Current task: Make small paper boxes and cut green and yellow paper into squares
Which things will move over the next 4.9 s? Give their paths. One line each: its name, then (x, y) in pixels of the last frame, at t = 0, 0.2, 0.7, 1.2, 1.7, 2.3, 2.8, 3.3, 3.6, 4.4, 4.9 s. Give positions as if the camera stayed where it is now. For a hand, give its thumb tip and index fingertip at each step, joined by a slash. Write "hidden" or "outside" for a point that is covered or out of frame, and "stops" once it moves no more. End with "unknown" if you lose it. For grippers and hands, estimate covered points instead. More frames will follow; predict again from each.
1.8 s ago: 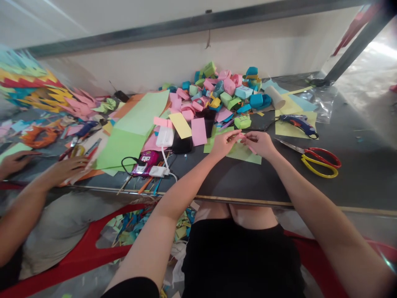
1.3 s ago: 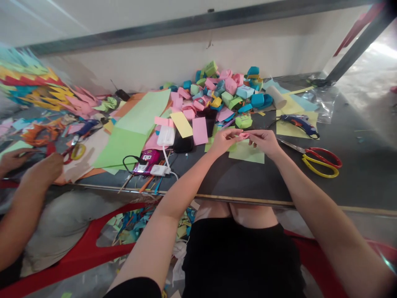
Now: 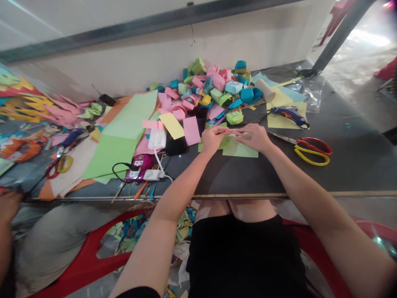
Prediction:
left hand: (231, 129)/(228, 129) (232, 130)/(228, 130) (231, 132)/(233, 129) (230, 135)/(233, 135) (234, 136)/(234, 136) (234, 137)/(235, 136) (233, 136)/(237, 131) (237, 139)/(237, 130) (232, 133)/(232, 129) (234, 132)/(235, 131) (236, 132)/(237, 132)
right hand: (235, 137)/(232, 133) (236, 133)/(233, 133) (240, 131)/(235, 132) (236, 135)/(236, 134) (231, 137)/(234, 138) (230, 138)/(235, 139) (233, 134)/(236, 136) (236, 130)/(240, 133) (236, 129)/(236, 132) (235, 132)/(236, 135) (236, 133)/(236, 135)

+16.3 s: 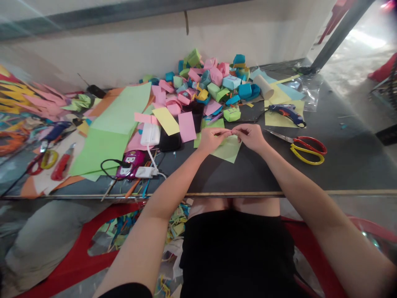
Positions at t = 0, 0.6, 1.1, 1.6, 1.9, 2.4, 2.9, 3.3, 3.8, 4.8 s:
small folded pink paper strip: (230, 132) (232, 133) (230, 132) (232, 130) (230, 127) (229, 125) (230, 131) (232, 131) (227, 124) (228, 126)
blue hot glue gun: (288, 113) (288, 113) (288, 113) (288, 113) (288, 113) (288, 113) (286, 109) (299, 91) (283, 97) (251, 110)
left hand: (234, 132)/(231, 134) (233, 131)/(231, 132) (231, 132)/(230, 132) (233, 132)/(231, 130) (230, 127)/(229, 124) (228, 127)/(224, 123) (229, 130)/(231, 126) (230, 133)/(230, 127) (226, 126)/(218, 121) (229, 129)/(217, 131)
right hand: (230, 130)/(230, 135) (234, 127)/(231, 133) (230, 132)/(230, 133) (231, 130)/(232, 132) (235, 128)/(235, 124) (271, 106)/(282, 94) (279, 115)/(292, 113) (292, 104)/(312, 97) unknown

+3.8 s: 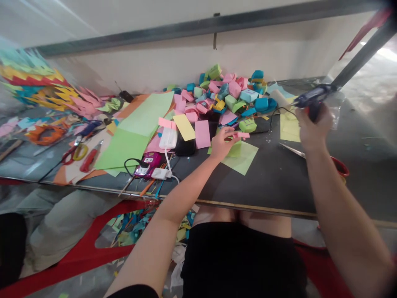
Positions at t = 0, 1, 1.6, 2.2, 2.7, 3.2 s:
small folded pink paper strip: (243, 135) (243, 138) (243, 136) (240, 133) (235, 129) (233, 127)
blue hot glue gun: (302, 114) (269, 124) (273, 123) (294, 118) (304, 128) (304, 128)
left hand: (241, 137)/(234, 132) (244, 141)/(232, 141) (241, 139)/(231, 140) (239, 136)/(228, 138) (231, 130)/(222, 134) (228, 128)/(221, 132)

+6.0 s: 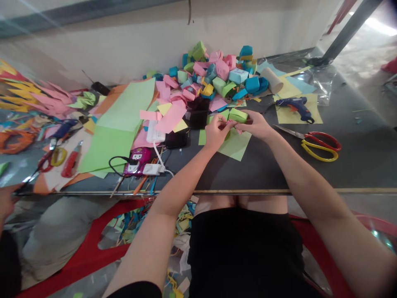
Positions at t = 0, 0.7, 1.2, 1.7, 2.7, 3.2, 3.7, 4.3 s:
small folded pink paper strip: (231, 123) (233, 123) (232, 122) (230, 122) (231, 122) (231, 122) (230, 123) (236, 116)
left hand: (238, 122)/(224, 124) (229, 118)/(222, 119) (233, 119)/(228, 111) (232, 118)/(228, 113) (232, 118)/(229, 114) (232, 119)/(230, 114) (233, 120)/(230, 113) (233, 124)/(227, 108)
right hand: (232, 127)/(234, 119) (234, 123)/(234, 118) (232, 119)/(232, 116) (234, 113)/(230, 113) (235, 130)/(232, 121) (235, 129)/(232, 123) (231, 129)/(230, 122) (239, 120)/(240, 111)

